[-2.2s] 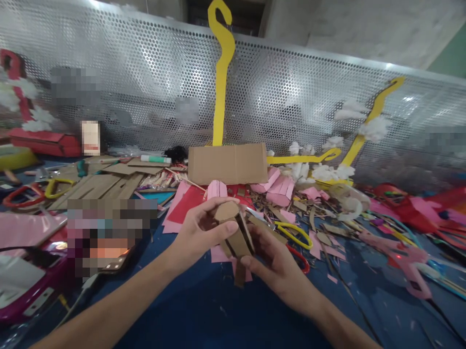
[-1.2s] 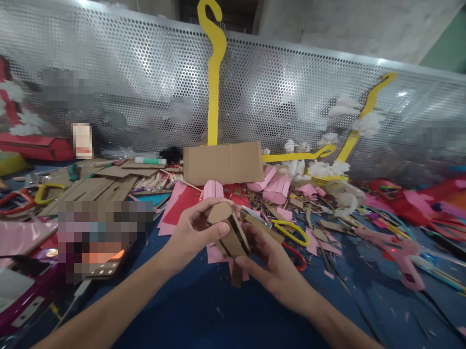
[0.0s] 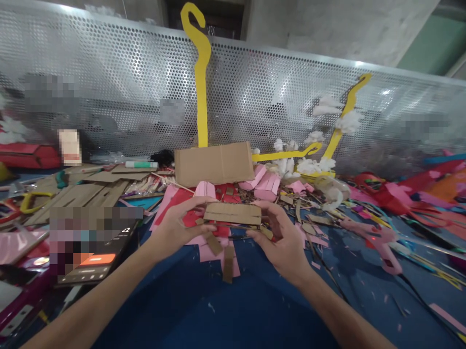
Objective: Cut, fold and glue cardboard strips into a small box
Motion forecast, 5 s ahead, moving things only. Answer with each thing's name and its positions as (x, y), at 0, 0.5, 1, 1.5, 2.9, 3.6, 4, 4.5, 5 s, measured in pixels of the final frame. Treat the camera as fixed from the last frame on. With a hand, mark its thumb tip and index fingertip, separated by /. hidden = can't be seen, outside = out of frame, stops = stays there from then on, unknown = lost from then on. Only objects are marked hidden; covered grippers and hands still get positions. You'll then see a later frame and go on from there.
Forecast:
small cardboard box: (233, 215) (231, 215) (231, 215) (232, 215) (212, 211) (202, 213) (198, 210) (196, 209) (205, 215)
cardboard strip: (212, 241) (212, 241) (212, 241) (212, 241) (212, 241) (212, 241) (210, 245) (211, 238) (224, 219)
left hand: (213, 226)/(214, 202) (212, 226)/(215, 200) (214, 226)/(214, 202) (217, 227)/(216, 206) (201, 199)/(199, 189) (204, 197)/(199, 188) (200, 194)/(195, 186) (193, 190)/(193, 184) (201, 197)/(203, 191)
right hand: (250, 228)/(256, 205) (250, 232)/(253, 204) (252, 225)/(254, 203) (254, 219)/(250, 201) (243, 229)/(241, 226) (221, 250)/(219, 243) (218, 245)/(219, 243) (214, 234)/(215, 240) (237, 224)/(237, 236)

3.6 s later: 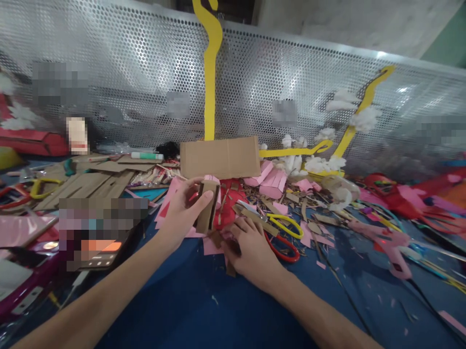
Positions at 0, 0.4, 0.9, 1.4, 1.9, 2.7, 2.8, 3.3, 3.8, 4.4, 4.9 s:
small cardboard box: (208, 207) (204, 203) (203, 202) (211, 209) (220, 223) (220, 224) (220, 224) (220, 227) (221, 228) (222, 223) (222, 228)
cardboard strip: (217, 239) (216, 239) (217, 232) (236, 213) (230, 220) (231, 223) (231, 224) (232, 226) (232, 226) (244, 216) (234, 225)
left hand: (211, 191)/(206, 181) (207, 187)/(201, 179) (200, 183)/(199, 176) (207, 190)/(209, 184) (219, 205)/(223, 193) (226, 219)/(229, 199) (226, 220)/(229, 197) (228, 221)/(229, 200) (230, 224)/(231, 205) (227, 216)/(229, 205) (230, 222)/(231, 206)
right hand: (225, 244)/(223, 237) (222, 239)/(223, 237) (219, 228)/(220, 233) (244, 219)/(243, 231) (233, 231)/(239, 245) (232, 235)/(236, 246) (232, 235)/(235, 246) (230, 236)/(236, 248) (231, 234)/(239, 246) (244, 221)/(247, 237) (233, 231)/(238, 245)

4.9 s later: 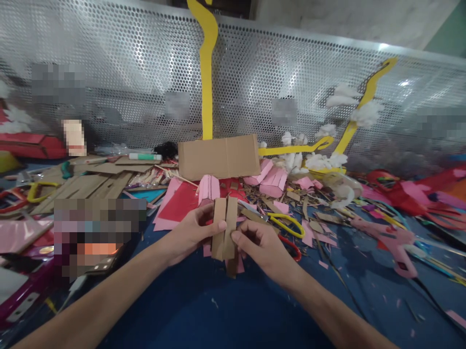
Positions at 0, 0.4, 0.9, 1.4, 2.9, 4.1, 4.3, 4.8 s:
small cardboard box: (221, 229) (220, 230) (220, 230) (221, 228) (226, 235) (196, 241) stops
cardboard strip: (231, 228) (230, 230) (228, 230) (229, 228) (224, 204) (202, 179) (199, 178) (202, 187)
red and yellow scissors: (279, 228) (279, 228) (279, 228) (279, 228) (279, 228) (249, 224) (241, 226) (231, 233)
left hand: (228, 222)/(229, 206) (230, 224)/(231, 209) (231, 226)/(231, 212) (230, 224)/(230, 208) (225, 217)/(218, 229) (211, 194)/(209, 204) (209, 192)/(207, 202) (212, 195)/(207, 209)
right hand: (232, 232)/(237, 246) (231, 236)/(236, 249) (230, 234)/(236, 246) (231, 233)/(235, 244) (248, 223)/(248, 227) (245, 232)/(243, 226) (238, 235)/(236, 228) (236, 248)/(228, 236)

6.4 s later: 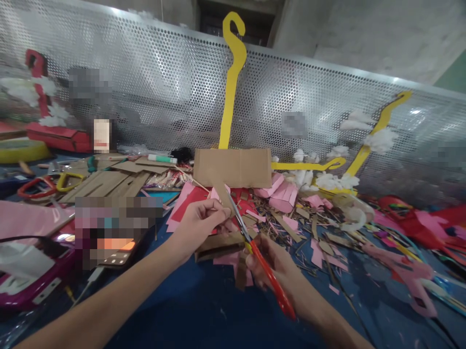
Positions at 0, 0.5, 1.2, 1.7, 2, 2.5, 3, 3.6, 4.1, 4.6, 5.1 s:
cardboard strip: (223, 198) (223, 199) (222, 199) (221, 197) (225, 203) (223, 203) (219, 198) (228, 210) (226, 212) (226, 213) (231, 219)
red and yellow scissors: (252, 246) (250, 248) (248, 248) (245, 248) (244, 248) (241, 248) (239, 249) (243, 251) (241, 250) (240, 251) (243, 254)
left hand: (234, 211)/(226, 222) (233, 211)/(224, 221) (231, 208)/(222, 220) (229, 207)/(223, 224) (232, 211)/(225, 232) (228, 210)/(220, 228) (222, 200)/(218, 219) (231, 212)/(222, 235) (227, 205)/(219, 227) (226, 206)/(218, 230) (229, 212)/(219, 238)
right hand: (241, 260)/(248, 257) (242, 257)/(246, 267) (238, 263)/(244, 268) (237, 267)/(241, 266) (242, 266)/(237, 263) (240, 266)/(231, 264) (239, 268)/(231, 262) (242, 274)/(229, 263) (240, 268)/(225, 264) (234, 277)/(224, 265) (240, 274)/(225, 264)

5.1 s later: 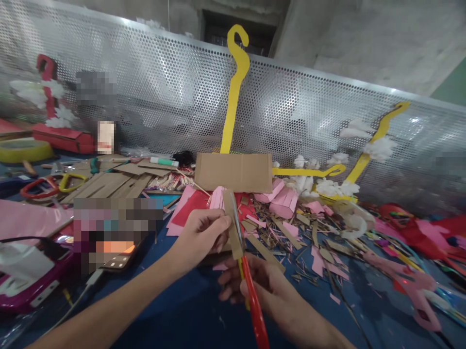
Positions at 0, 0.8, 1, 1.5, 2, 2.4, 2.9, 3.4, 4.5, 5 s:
cardboard strip: (233, 224) (229, 227) (229, 228) (229, 229) (231, 230) (237, 243) (235, 241) (237, 241) (231, 243) (231, 242)
left hand: (231, 216)/(221, 243) (222, 207)/(217, 227) (224, 209)/(213, 230) (223, 210)/(214, 225) (224, 213)/(212, 231) (233, 223)/(222, 238) (230, 219)/(222, 239) (231, 221)/(226, 237) (229, 221)/(218, 238) (227, 219)/(215, 237)
right hand: (242, 280)/(226, 270) (234, 277)/(222, 270) (240, 291)/(224, 271) (242, 301)/(223, 276) (251, 309)/(222, 279) (251, 291)/(227, 272) (244, 282)/(225, 269) (242, 289)/(224, 274) (240, 289)/(228, 282) (241, 277)/(231, 274)

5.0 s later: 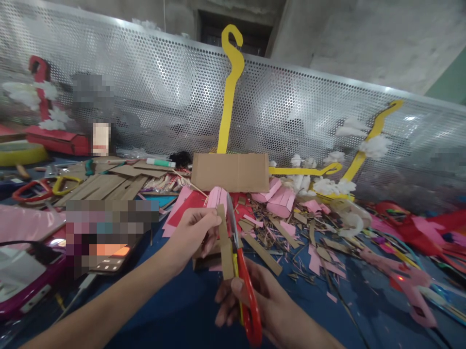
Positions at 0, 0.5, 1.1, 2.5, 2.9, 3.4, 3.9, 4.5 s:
cardboard strip: (225, 242) (227, 235) (223, 217) (217, 226) (216, 227) (216, 225) (221, 218) (257, 246)
red and yellow scissors: (240, 256) (267, 241) (255, 247) (256, 246) (256, 247) (257, 247) (268, 239) (294, 236)
left hand: (222, 219)/(209, 238) (225, 218)/(224, 228) (231, 213)/(230, 216) (232, 223)/(239, 233) (231, 223)/(238, 233) (230, 222)/(232, 235) (220, 201)/(220, 207) (249, 254)/(240, 243)
right hand: (235, 277)/(226, 275) (261, 260)/(251, 246) (246, 257)/(255, 251) (259, 262)/(271, 261) (257, 263)/(272, 265) (259, 260)/(270, 264) (254, 249)/(271, 254) (266, 241)/(269, 241)

